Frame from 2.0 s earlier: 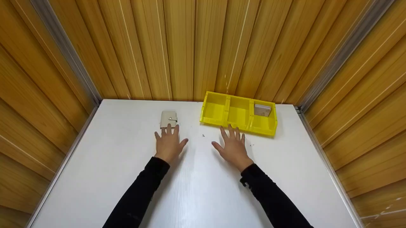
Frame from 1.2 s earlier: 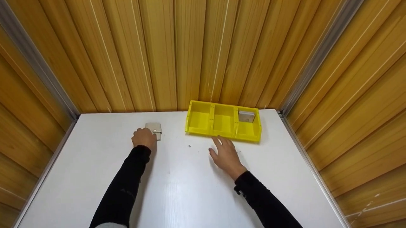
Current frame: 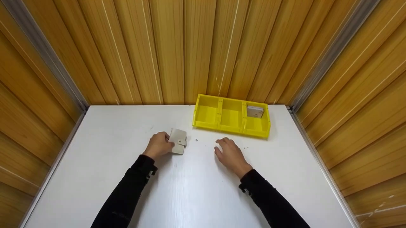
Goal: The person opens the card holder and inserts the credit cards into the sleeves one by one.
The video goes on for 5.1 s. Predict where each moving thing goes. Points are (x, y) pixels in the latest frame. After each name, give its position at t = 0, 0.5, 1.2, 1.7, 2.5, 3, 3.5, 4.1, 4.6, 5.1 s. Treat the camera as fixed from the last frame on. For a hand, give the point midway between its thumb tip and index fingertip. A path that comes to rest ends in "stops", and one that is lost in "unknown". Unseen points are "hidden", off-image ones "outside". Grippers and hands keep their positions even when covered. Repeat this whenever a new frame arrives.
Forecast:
beige card holder: (178, 141) (197, 145) (202, 150) (200, 151) (198, 152) (200, 154) (201, 156) (203, 155) stops
left hand: (174, 145) (194, 149) (203, 154) (201, 156) (197, 155) (199, 157) (200, 158) (201, 157) stops
right hand: (219, 147) (211, 151) (210, 156) (211, 157) (221, 155) (222, 152) (215, 151) (215, 152) stops

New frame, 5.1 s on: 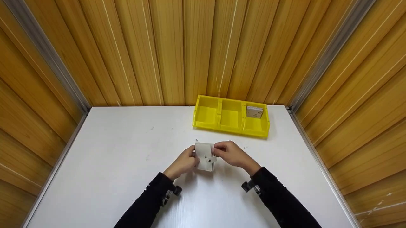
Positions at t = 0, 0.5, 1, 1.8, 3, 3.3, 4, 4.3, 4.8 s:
beige card holder: (204, 156) (206, 157) (206, 159) (209, 158) (206, 156) (207, 157) (208, 157) (208, 160) (208, 168)
left hand: (204, 157) (205, 158) (206, 160) (198, 152) (195, 149) (195, 151) (197, 149) (197, 150) (197, 158)
right hand: (215, 154) (217, 154) (216, 156) (223, 154) (226, 149) (227, 148) (229, 150) (227, 154) (227, 161)

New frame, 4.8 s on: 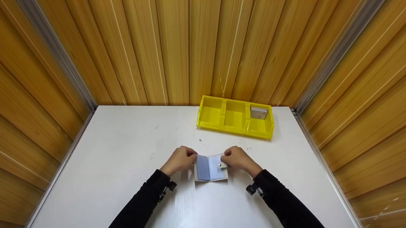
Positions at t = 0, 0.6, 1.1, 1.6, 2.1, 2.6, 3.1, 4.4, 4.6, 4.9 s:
right hand: (230, 162) (226, 162) (226, 163) (225, 164) (223, 165) (223, 164) (225, 165) (218, 159) (215, 158) (211, 160)

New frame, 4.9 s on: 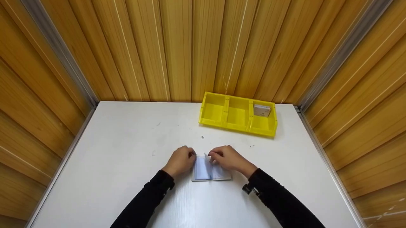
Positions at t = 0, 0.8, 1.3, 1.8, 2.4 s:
right hand: (213, 158) (218, 162) (223, 163) (224, 163) (226, 162)

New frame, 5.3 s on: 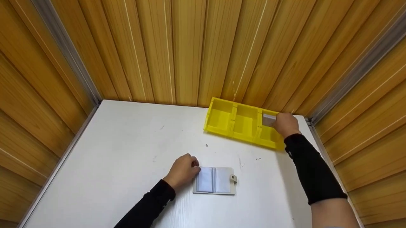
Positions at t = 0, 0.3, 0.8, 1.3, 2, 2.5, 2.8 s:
right hand: (278, 126) (282, 125) (282, 123) (283, 123) (285, 120) (281, 123) (273, 126)

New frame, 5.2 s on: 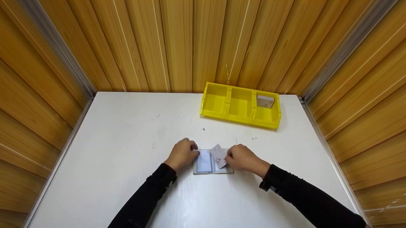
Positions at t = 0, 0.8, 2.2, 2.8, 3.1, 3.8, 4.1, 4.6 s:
pale credit card: (219, 156) (217, 158) (214, 159) (212, 159) (211, 159) (207, 160) stops
right hand: (230, 163) (229, 166) (226, 167) (223, 168) (222, 168) (218, 168) stops

